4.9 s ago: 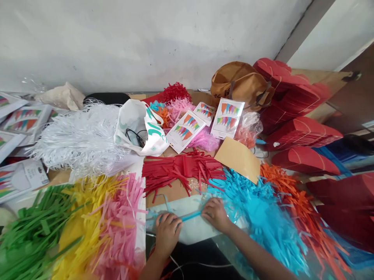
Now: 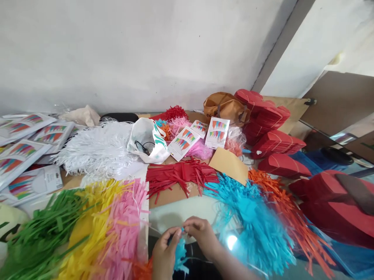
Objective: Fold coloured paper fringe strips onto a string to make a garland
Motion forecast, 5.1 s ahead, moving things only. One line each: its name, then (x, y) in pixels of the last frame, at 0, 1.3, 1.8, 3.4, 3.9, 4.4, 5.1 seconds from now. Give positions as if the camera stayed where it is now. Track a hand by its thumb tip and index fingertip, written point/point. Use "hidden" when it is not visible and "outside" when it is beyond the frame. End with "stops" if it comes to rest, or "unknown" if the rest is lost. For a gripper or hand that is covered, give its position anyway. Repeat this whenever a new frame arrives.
blue paper fringe strip: (181, 250) (184, 251) (191, 237) (201, 268) (196, 263) (192, 258) (193, 268)
thin white string: (192, 260) (198, 258) (198, 256) (222, 257) (226, 252) (218, 242) hidden
left hand: (179, 230)/(178, 230) (194, 243)/(192, 246) (194, 249)/(199, 250) (203, 246)/(193, 249) unknown
right hand: (183, 224)/(183, 225) (197, 239)/(199, 243) (201, 249)/(198, 251) (237, 264)/(233, 264) (296, 252)/(280, 256) (290, 241)/(290, 245) (192, 240)/(192, 253)

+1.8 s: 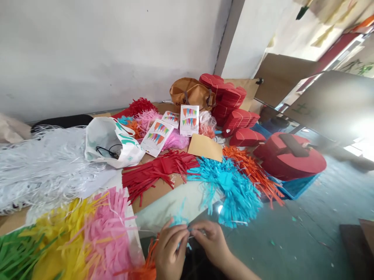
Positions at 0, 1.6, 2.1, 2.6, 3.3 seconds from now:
blue paper fringe strip: (181, 226) (196, 247) (191, 245) (186, 242) (187, 251)
thin white string: (192, 238) (218, 228) (221, 223) (213, 218) hidden
orange paper tassel: (147, 264) hidden hidden hidden outside
left hand: (185, 234)/(189, 234) (193, 228)/(186, 235) unknown
right hand: (192, 231)/(189, 234) (224, 229)/(222, 230) (262, 201)/(253, 209) (258, 195)/(258, 198) (182, 228)/(184, 238)

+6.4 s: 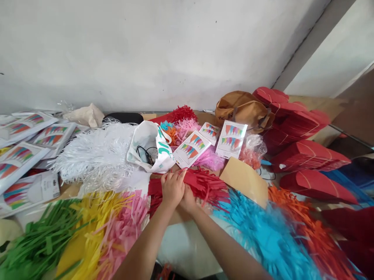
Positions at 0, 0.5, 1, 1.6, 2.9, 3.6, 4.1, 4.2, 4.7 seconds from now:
red paper fringe strip: (190, 184) (167, 212) (191, 261) (195, 257) (192, 262) (197, 257) (197, 254) (197, 253) (202, 255)
left hand: (180, 181)/(184, 170) (159, 218)/(168, 207) (176, 273)/(190, 261) (202, 265)/(207, 263) outside/(192, 274) (185, 255)/(185, 252) (184, 254)/(183, 254) (184, 253)/(184, 249) (192, 272)/(195, 258)

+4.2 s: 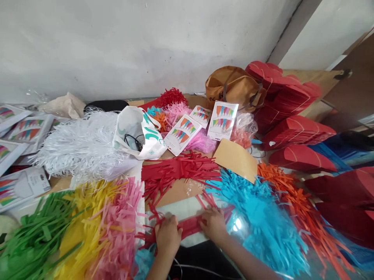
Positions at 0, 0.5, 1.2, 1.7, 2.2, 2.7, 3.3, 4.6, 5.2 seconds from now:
left hand: (179, 227)/(179, 224) (186, 240)/(189, 229) (181, 233)/(186, 235) (179, 224)/(179, 229) (182, 227)/(185, 225) (181, 227)/(184, 228) (178, 224)/(178, 230) (178, 229)/(180, 231) (186, 227)/(192, 225)
right hand: (201, 219)/(203, 220) (203, 228)/(201, 230) (202, 225)/(201, 225) (199, 216)/(202, 219) (195, 224)/(195, 226) (199, 220)/(198, 223) (202, 214)/(206, 219) (201, 217)/(204, 218) (197, 219)/(197, 221)

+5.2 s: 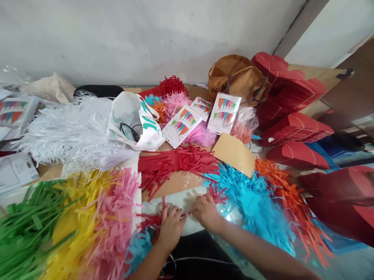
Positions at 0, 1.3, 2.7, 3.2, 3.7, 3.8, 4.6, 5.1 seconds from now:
red paper fringe strip: (188, 213) (177, 265) (192, 273) (185, 273) outside outside (188, 269) (185, 261)
thin white string: (192, 258) (192, 258) (195, 266) (197, 263) (199, 264) (199, 265) hidden hidden
left hand: (183, 217)/(188, 215) (171, 246)/(171, 240) (188, 261)/(190, 266) (189, 267)/(192, 263) (197, 263)/(196, 260) (197, 261)/(196, 264) (185, 238)/(187, 240) (182, 254)/(187, 252)
right hand: (193, 209)/(193, 212) (178, 216)/(181, 219) (197, 262)/(195, 264) (201, 272)/(193, 271) (199, 261)/(196, 261) (199, 261)/(195, 263) (187, 238)/(186, 248) (188, 253)/(187, 250)

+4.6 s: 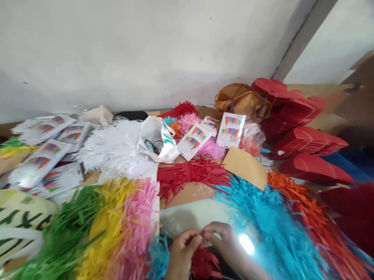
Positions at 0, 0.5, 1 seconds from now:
red paper fringe strip: (204, 261) (201, 255) outside
left hand: (201, 234)/(202, 239) (199, 248)/(203, 247) (193, 279)/(195, 275)
right hand: (202, 231)/(202, 243) (204, 247)/(202, 247) outside

